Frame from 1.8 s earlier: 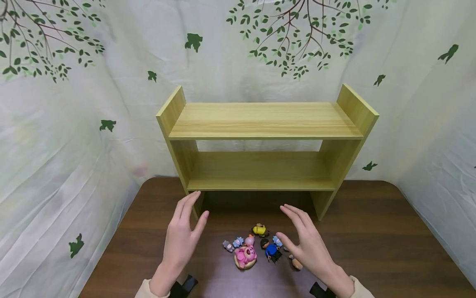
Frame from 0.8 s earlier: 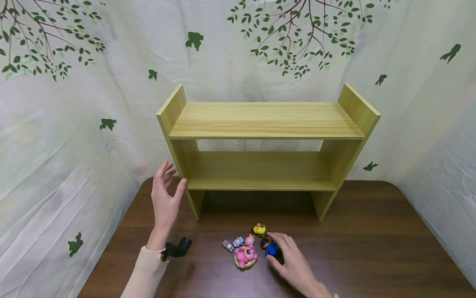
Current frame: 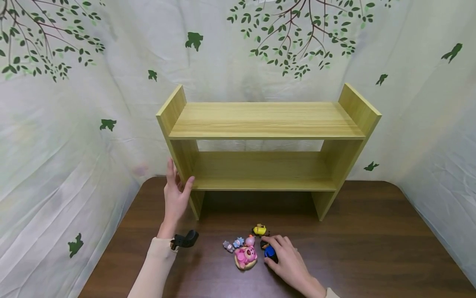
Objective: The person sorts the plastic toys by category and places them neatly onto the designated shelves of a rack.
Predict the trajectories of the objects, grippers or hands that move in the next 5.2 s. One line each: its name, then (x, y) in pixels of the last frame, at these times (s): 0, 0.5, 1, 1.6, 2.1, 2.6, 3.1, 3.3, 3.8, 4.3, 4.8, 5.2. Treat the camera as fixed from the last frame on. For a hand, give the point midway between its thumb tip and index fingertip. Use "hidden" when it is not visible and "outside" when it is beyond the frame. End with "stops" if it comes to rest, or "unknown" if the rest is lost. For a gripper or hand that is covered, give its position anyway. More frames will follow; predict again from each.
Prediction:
toy figure with blue shirt and black hair: (270, 251) (269, 250) (273, 240) (269, 230) (264, 218) (255, 205) (249, 194) (244, 189) (235, 179) (221, 173) (212, 170) (210, 169)
right hand: (256, 248) (255, 248) (259, 236) (256, 226) (252, 214) (248, 201) (242, 190) (237, 184) (228, 176) (214, 168) (206, 166) (203, 165)

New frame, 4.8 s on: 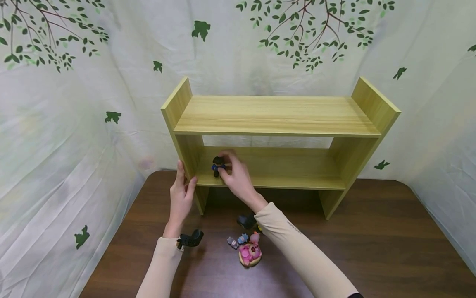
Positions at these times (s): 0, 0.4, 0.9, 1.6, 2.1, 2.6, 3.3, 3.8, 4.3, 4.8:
right hand: (211, 161) (209, 160) (207, 161) (216, 161) (228, 167) (239, 177) (248, 195) (254, 213) (256, 222) (255, 226)

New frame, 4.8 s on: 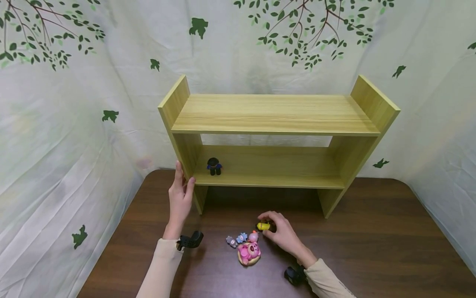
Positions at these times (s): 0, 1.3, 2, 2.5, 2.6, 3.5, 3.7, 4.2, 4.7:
yellow minion toy: (263, 226) (264, 222) (264, 218) (262, 213) (262, 212) (258, 201) (257, 199) (254, 192) (252, 187)
right hand: (254, 225) (256, 219) (257, 213) (256, 210) (256, 208) (252, 198) (251, 195) (248, 189) (245, 184)

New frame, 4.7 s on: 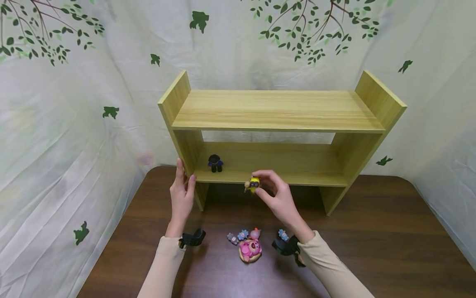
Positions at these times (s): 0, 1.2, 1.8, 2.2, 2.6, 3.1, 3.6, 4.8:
yellow minion toy: (254, 185) (248, 170) (245, 163) stops
right hand: (247, 181) (241, 167) (238, 161) (236, 159) (235, 160) (235, 160) (239, 160) (267, 184)

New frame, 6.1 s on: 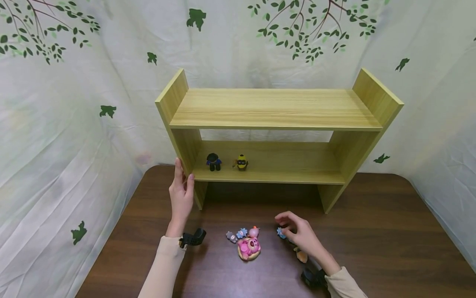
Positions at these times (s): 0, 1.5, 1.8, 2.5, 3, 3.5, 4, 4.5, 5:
small light-blue toy figure: (281, 233) (279, 234) (279, 228) (278, 212) (273, 202) (268, 190) (272, 176) (271, 166) (270, 162)
right hand: (271, 224) (269, 233) (269, 225) (269, 210) (265, 200) (260, 188) (264, 174) (263, 165) (261, 160)

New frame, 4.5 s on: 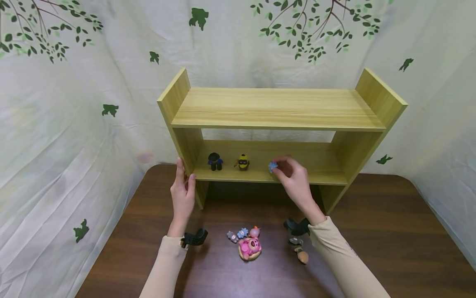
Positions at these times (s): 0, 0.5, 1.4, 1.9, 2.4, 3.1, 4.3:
right hand: (265, 165) (263, 160) (261, 162) (262, 163) (265, 162) (272, 171) (253, 214)

